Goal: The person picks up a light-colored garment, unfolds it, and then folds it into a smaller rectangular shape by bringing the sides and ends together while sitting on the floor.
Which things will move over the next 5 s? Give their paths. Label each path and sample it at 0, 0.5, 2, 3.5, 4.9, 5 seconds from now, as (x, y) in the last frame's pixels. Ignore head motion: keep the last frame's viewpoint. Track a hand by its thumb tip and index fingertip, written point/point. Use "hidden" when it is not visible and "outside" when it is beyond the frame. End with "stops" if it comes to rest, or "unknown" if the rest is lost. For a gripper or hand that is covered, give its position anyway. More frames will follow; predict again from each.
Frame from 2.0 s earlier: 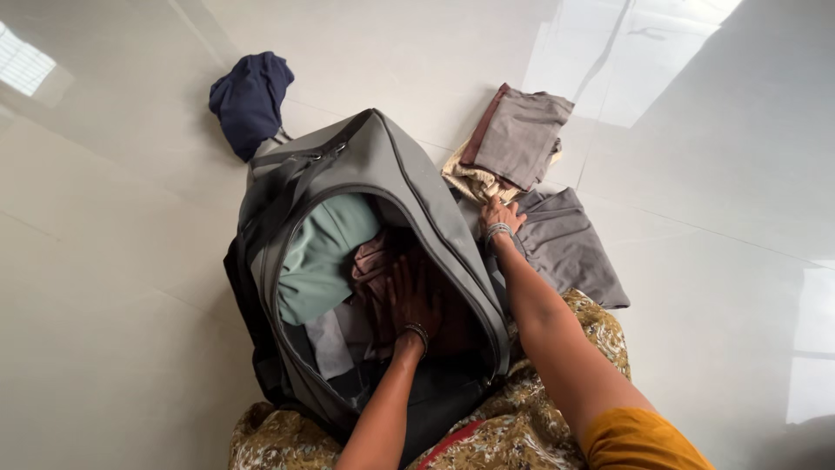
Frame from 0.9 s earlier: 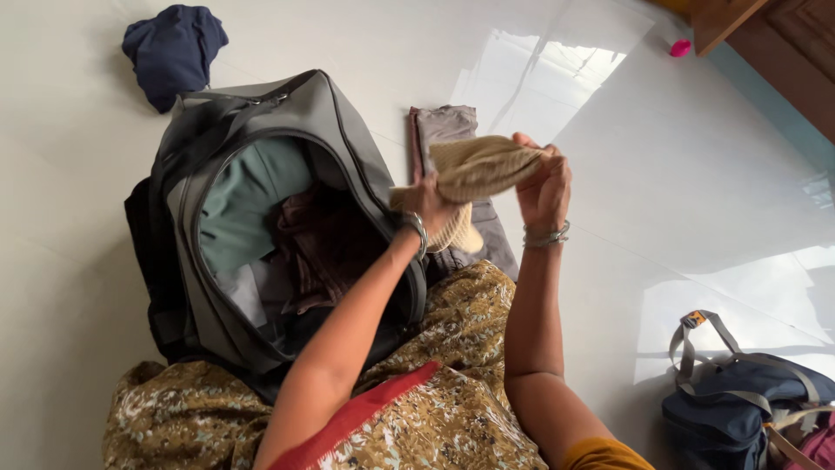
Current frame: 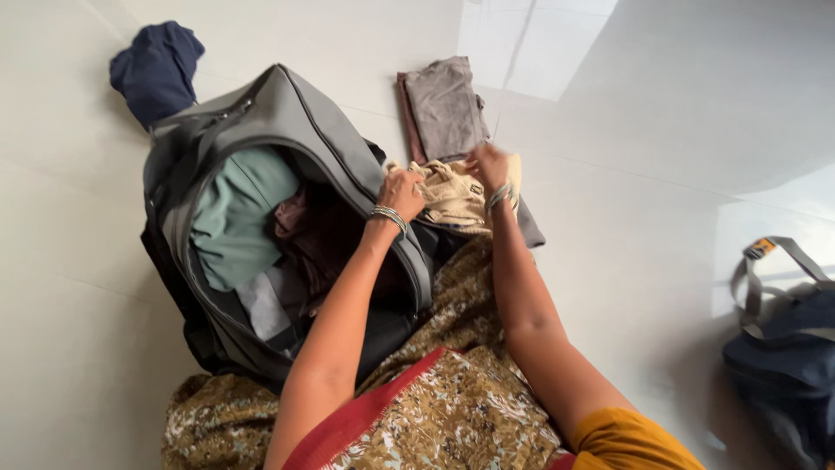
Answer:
beige textured shirt: (454, 196) (466, 196) (480, 67) (392, 174) (431, 169) (430, 167)
left hand: (414, 188)/(420, 180) (411, 216)/(421, 168) outside/(364, 25) (328, 183)/(317, 175) (421, 183)/(417, 174) (417, 182)/(414, 176)
right hand: (474, 146)/(469, 152) (420, 212)/(430, 190) (620, 47)/(603, 34) (412, 203)/(408, 192) (451, 200)/(458, 193) (453, 191)/(461, 184)

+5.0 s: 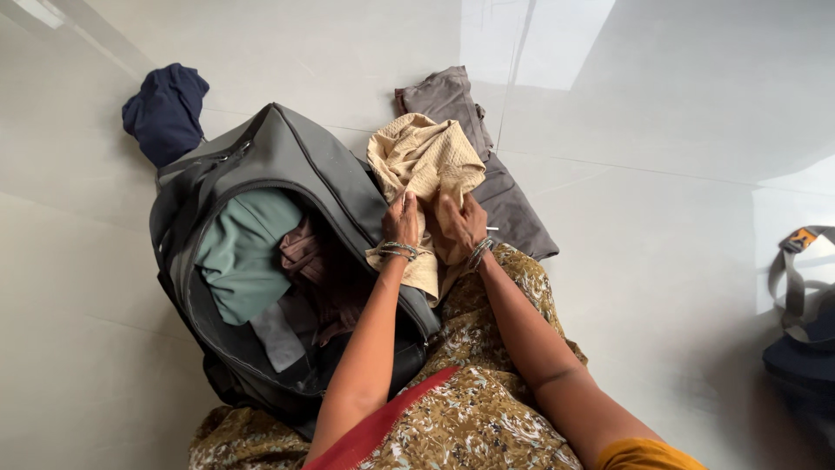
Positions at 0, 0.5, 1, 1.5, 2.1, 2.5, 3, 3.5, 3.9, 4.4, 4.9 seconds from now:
beige textured shirt: (425, 176) (425, 180) (424, 178) (424, 178) (425, 180) (425, 178) (440, 175) (461, 175) (457, 165) (450, 175) (447, 190)
left hand: (412, 192)/(410, 186) (410, 188)/(417, 196) (438, 203)/(437, 194) (440, 208)/(436, 190) (444, 217)/(448, 194) (440, 219)/(435, 197) (448, 227)/(446, 218) (451, 221)/(439, 213) (389, 179)/(394, 176) (392, 234)/(392, 214) (393, 241)/(384, 220)
right hand: (450, 199)/(459, 192) (460, 199)/(464, 184) (457, 199)/(465, 179) (460, 192)/(456, 181) (457, 189)/(457, 196) (492, 168)/(477, 177) (537, 169)/(521, 164) (578, 180)/(568, 163) (581, 179)/(568, 169) (574, 177)/(566, 169) (537, 194)/(530, 187)

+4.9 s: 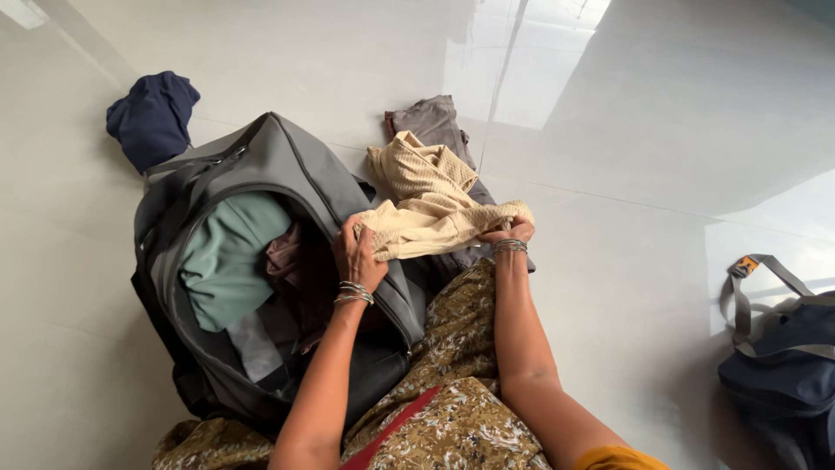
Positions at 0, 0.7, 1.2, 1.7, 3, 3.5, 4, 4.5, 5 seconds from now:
beige textured shirt: (433, 204) (328, 259) (356, 247) (351, 248) (396, 240) (387, 252) (396, 258) (392, 258) (408, 224)
left hand: (381, 253)/(372, 233) (217, 280)/(184, 261) (359, 311)/(333, 283) (294, 312)/(297, 293) (306, 309)/(307, 299) (297, 312)/(296, 292) (330, 286)/(338, 291) (373, 292)/(356, 261) (376, 293)/(354, 257)
right hand: (519, 209)/(512, 202) (363, 289)/(339, 285) (375, 250)/(366, 248) (433, 197)/(440, 203) (521, 205)/(534, 202) (530, 181)/(516, 170) (512, 200)/(505, 211) (493, 210)/(493, 213) (525, 138)/(518, 143)

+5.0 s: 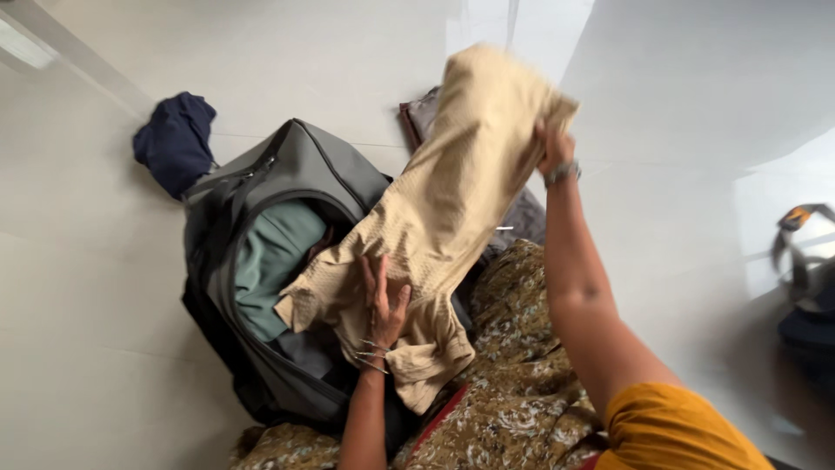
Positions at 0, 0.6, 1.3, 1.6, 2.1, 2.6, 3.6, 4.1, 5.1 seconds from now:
beige textured shirt: (433, 215) (422, 247) (415, 252) (425, 246) (427, 241) (435, 237) (430, 244) (423, 247) (422, 238)
right hand: (544, 113)/(538, 119) (540, 188)/(542, 190) (524, 183)/(524, 177) (552, 180)/(546, 179) (544, 187)/(544, 192) (560, 198)/(563, 194) (472, 189)/(474, 174) (391, 252)/(388, 217) (407, 279)/(394, 244)

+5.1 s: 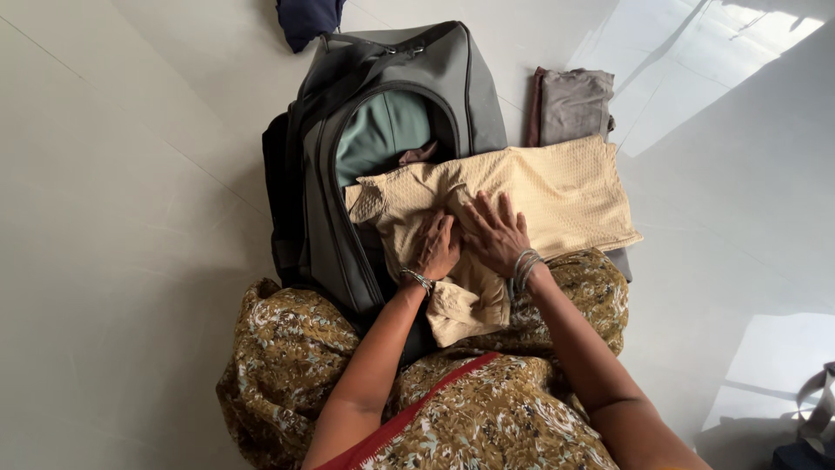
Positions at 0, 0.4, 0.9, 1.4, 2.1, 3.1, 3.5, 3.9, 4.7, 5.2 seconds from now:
left hand: (455, 243)/(449, 215) (455, 241)/(450, 216) (461, 235)/(454, 215) (461, 233)/(455, 217) (442, 218)/(446, 209) (430, 221)/(426, 205) (436, 228)/(441, 222) (415, 209)/(416, 208) (438, 223)/(427, 205) (420, 213)/(409, 206)
right hand: (465, 238)/(468, 200) (467, 238)/(468, 203) (458, 302)/(448, 279) (467, 320)/(451, 305) (464, 252)/(452, 247) (498, 185)/(492, 186) (482, 260)/(480, 250) (533, 208)/(534, 211) (541, 220)/(536, 201) (472, 196)/(487, 178)

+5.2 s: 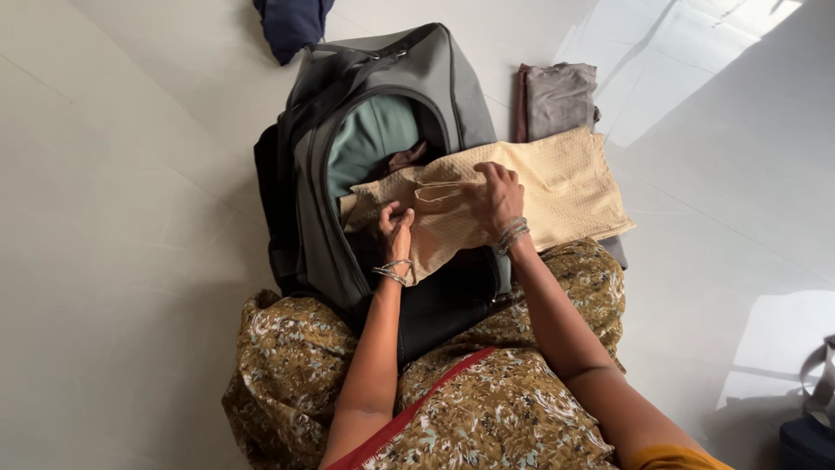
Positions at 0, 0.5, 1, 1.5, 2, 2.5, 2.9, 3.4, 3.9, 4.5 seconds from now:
left hand: (412, 211)/(401, 204) (408, 208)/(392, 196) (439, 266)/(418, 202) (418, 263)/(421, 225) (455, 216)/(448, 188) (462, 217)/(444, 188) stops
right hand: (461, 190)/(475, 171) (479, 184)/(486, 172) (515, 196)/(524, 193) (513, 209)/(515, 199) (450, 224)/(450, 185) (476, 194)/(469, 170) (558, 174)/(555, 166) (604, 198)/(624, 191) (596, 209)/(622, 231) (595, 188)/(592, 186)

